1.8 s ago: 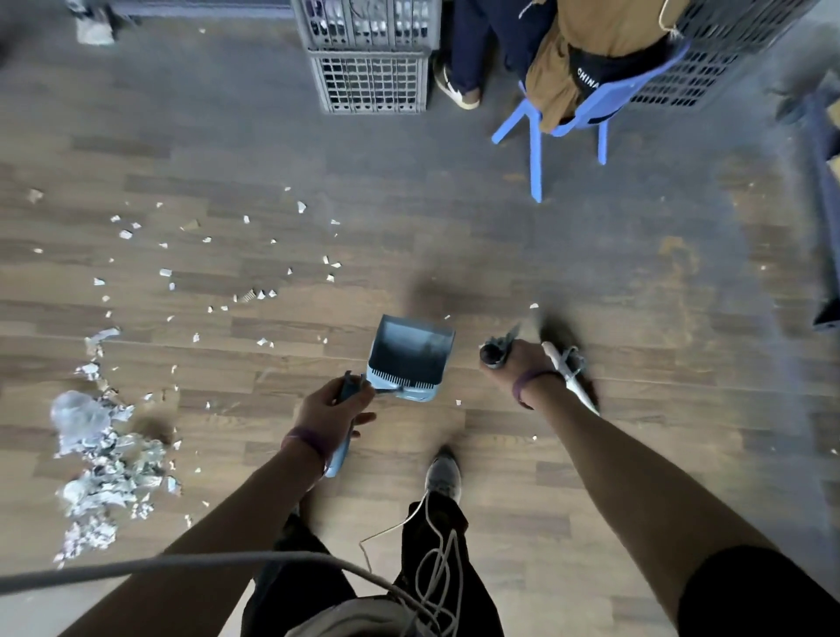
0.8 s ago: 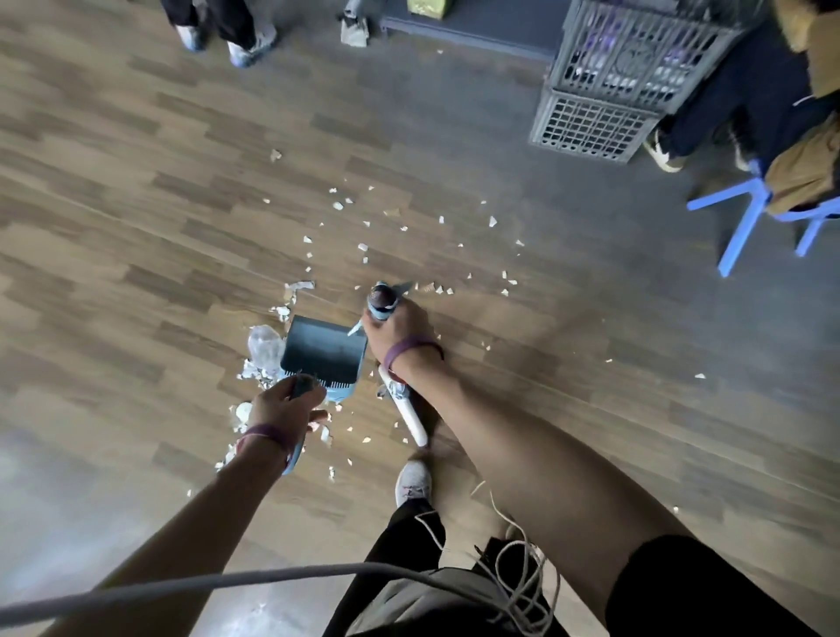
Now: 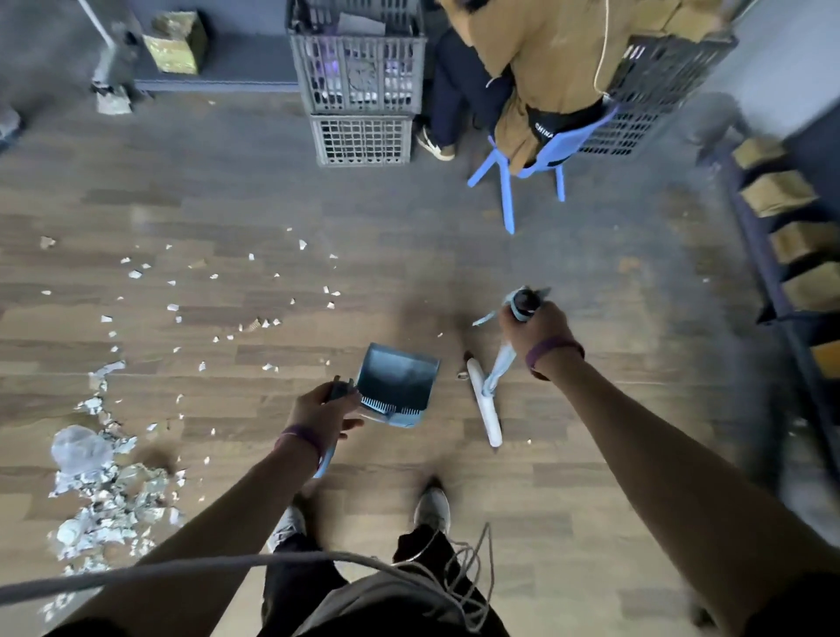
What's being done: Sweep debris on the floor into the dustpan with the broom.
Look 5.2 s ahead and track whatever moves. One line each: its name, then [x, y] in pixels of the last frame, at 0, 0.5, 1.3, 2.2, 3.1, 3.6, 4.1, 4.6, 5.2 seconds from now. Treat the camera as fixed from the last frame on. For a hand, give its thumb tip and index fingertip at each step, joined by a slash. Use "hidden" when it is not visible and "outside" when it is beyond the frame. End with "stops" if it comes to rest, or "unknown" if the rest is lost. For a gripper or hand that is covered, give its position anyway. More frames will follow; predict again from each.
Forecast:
blue long-handled dustpan: [396, 385] [471, 386] [31, 489] [11, 417] [440, 183] [392, 197] [169, 252] outside outside
broom with blue ribbon: [500, 366] [592, 401] [93, 408] [107, 356] [542, 177] [464, 168] [201, 220] outside outside
left hand: [359, 398]/[360, 392] [417, 402]/[419, 395] outside outside [414, 200]/[415, 193] [374, 218]/[371, 210] [149, 282]/[146, 274] outside outside
right hand: [503, 309]/[509, 321] [581, 358]/[590, 375] [53, 414]/[97, 417] [90, 277]/[104, 291] [536, 127]/[540, 140] [444, 175]/[457, 182] [181, 214]/[206, 233] outside outside

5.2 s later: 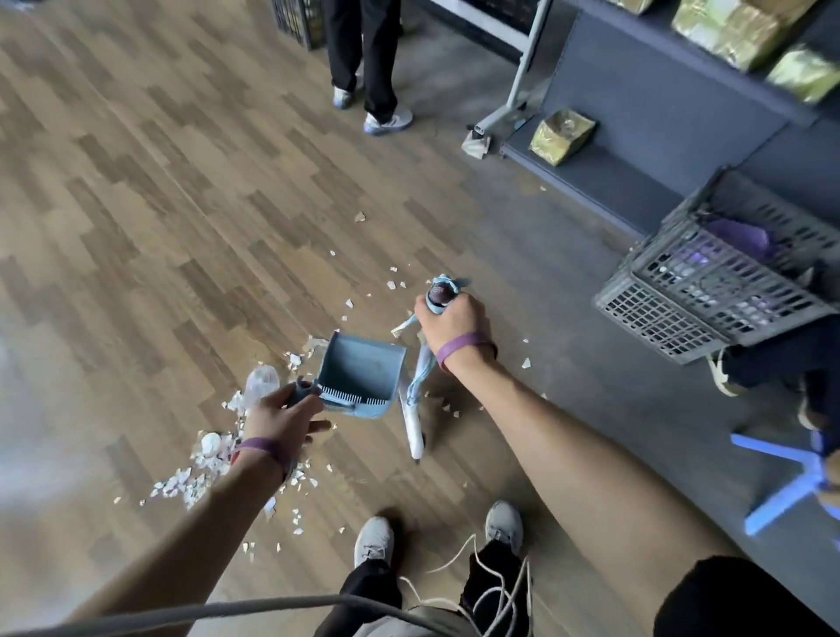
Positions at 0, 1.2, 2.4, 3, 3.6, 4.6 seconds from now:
blue long-handled dustpan: [360, 376] [541, 344] [123, 437] [371, 302] [491, 228] [167, 299]
broom with blue ribbon: [423, 368] [571, 312] [195, 419] [455, 271] [574, 239] [157, 251]
left hand: [318, 402]/[324, 391] [515, 370]/[517, 359] [88, 494]/[89, 472] [336, 331]/[341, 315] [464, 251]/[465, 242] [166, 328]/[165, 311]
right hand: [424, 295]/[432, 311] [554, 320]/[567, 328] [137, 342]/[164, 353] [439, 208]/[451, 223] [548, 197]/[559, 212] [147, 247]/[168, 264]

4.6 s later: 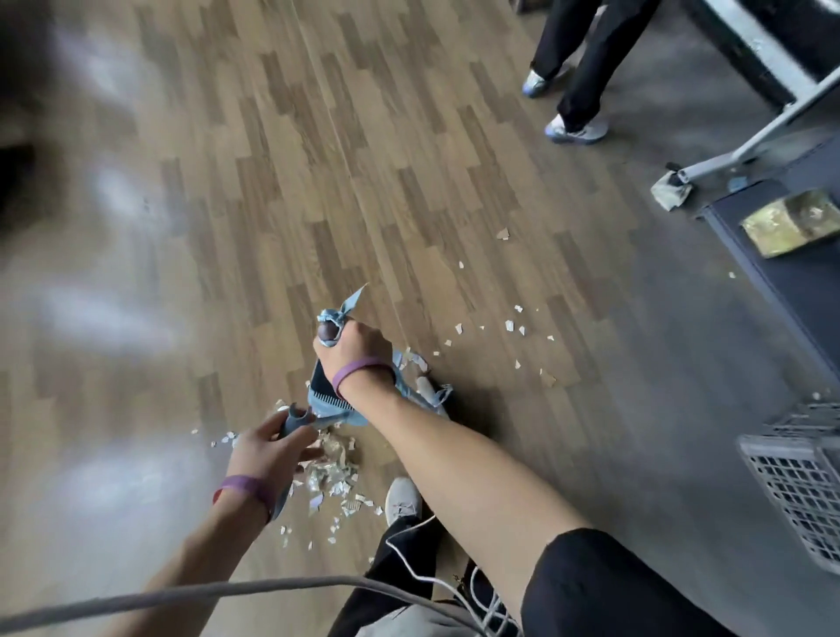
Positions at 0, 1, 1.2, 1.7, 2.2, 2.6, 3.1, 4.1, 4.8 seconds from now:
blue long-handled dustpan: [325, 398] [482, 238] [539, 175] [587, 80] [545, 160] [441, 294] [372, 399] [605, 218] [649, 145]
broom with blue ribbon: [332, 328] [534, 208] [576, 126] [599, 113] [570, 169] [500, 291] [467, 374] [671, 213] [718, 173]
left hand: [314, 436]/[320, 418] [436, 252]/[440, 239] [500, 191]/[502, 181] [555, 124]/[559, 111] [509, 185]/[511, 174] [418, 317]/[418, 303] [357, 423]/[356, 404] [571, 211]/[570, 199] [643, 115]/[641, 117]
right hand: [325, 326]/[337, 342] [521, 171]/[514, 173] [567, 128]/[563, 135] [595, 138]/[590, 137] [547, 207]/[552, 204] [456, 333]/[461, 330] [403, 413]/[412, 408] [672, 227]/[662, 223] [683, 183]/[688, 179]

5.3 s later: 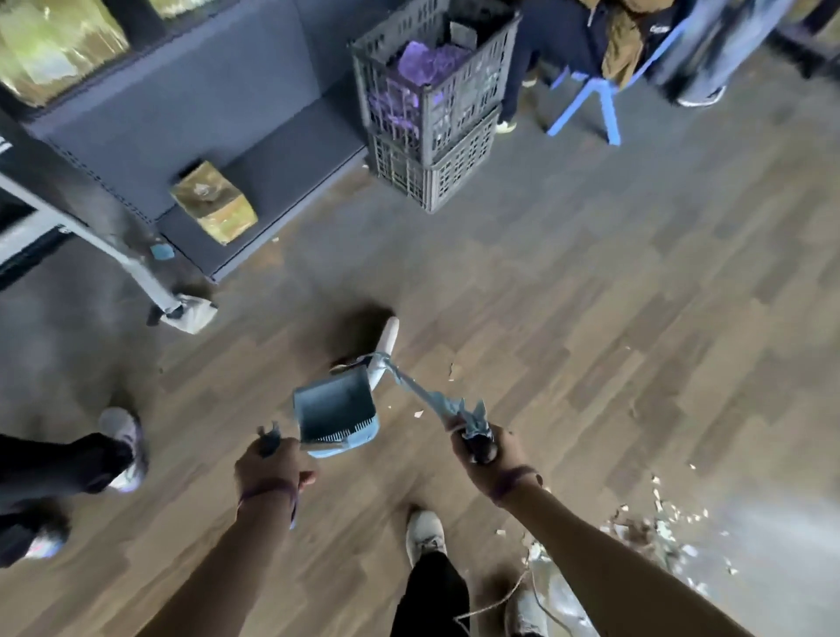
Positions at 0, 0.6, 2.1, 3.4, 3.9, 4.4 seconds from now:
blue long-handled dustpan: [335, 412] [488, 489] outside outside outside outside
broom with blue ribbon: [427, 397] [579, 533] outside outside outside outside
left hand: [298, 433]/[293, 435] [460, 490]/[460, 504] outside outside outside outside
right hand: [456, 436]/[455, 439] [604, 602]/[593, 578] outside outside outside outside

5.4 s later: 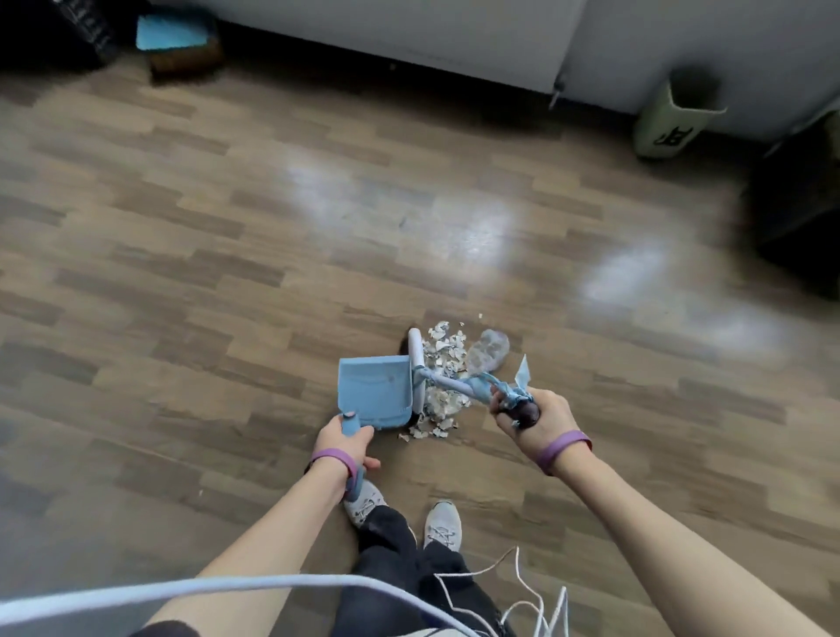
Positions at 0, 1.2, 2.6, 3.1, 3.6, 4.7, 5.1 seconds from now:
blue long-handled dustpan: [374, 391] [352, 241] [332, 292] [348, 286] [359, 298] [377, 329] [366, 330]
broom with blue ribbon: [463, 386] [451, 260] [472, 297] [466, 293] [466, 317] [454, 314] [449, 305]
pile of paper and plastic scraps: [449, 381] [449, 381] [449, 381] [449, 381] [449, 381] [449, 381] [401, 379]
left hand: [366, 428]/[361, 415] [294, 271]/[295, 264] [287, 291]/[290, 292] [323, 276]/[316, 279] [346, 293]/[334, 289] [366, 328]/[359, 329] [357, 325]/[351, 326]
right hand: [495, 418]/[483, 408] [432, 281]/[442, 292] [478, 322]/[472, 314] [476, 287]/[475, 300] [480, 309]/[475, 320] [457, 288]/[451, 313] [463, 272]/[457, 286]

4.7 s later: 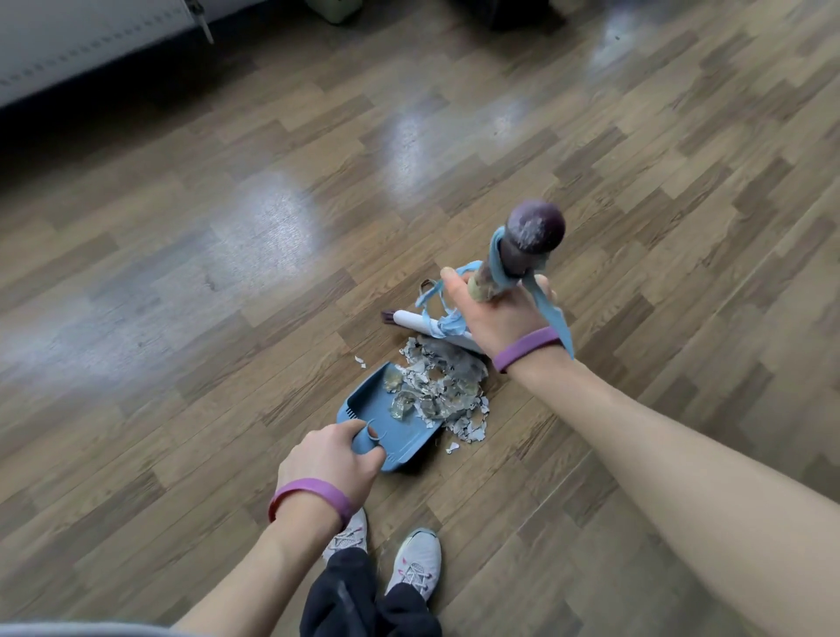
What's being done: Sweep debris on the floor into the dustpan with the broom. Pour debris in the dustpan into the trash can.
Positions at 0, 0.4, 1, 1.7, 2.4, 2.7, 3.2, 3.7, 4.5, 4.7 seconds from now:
blue long-handled dustpan: [388, 420] [376, 437] [372, 443] [377, 443] [381, 471] [381, 518] [408, 615] [258, 385] outside outside
broom with blue ribbon: [470, 299] [480, 296] [532, 267] [483, 318] [457, 384] [486, 391] hidden hidden hidden outside
pile of paper and plastic scraps: [440, 387] [416, 422] [393, 432] [405, 447] [405, 447] [405, 447] [435, 474] [349, 340] outside outside
left hand: [375, 435]/[370, 447] [360, 446]/[352, 455] [354, 453]/[348, 461] [364, 458]/[357, 461] [350, 488]/[349, 491] [342, 493]/[337, 507] [284, 416]/[289, 438] [80, 152]/[81, 179] outside outside
right hand: [444, 267]/[458, 303] [460, 234]/[454, 262] [552, 202]/[531, 237] [432, 290]/[464, 325] [415, 355]/[436, 381] [434, 361]/[456, 385] unknown

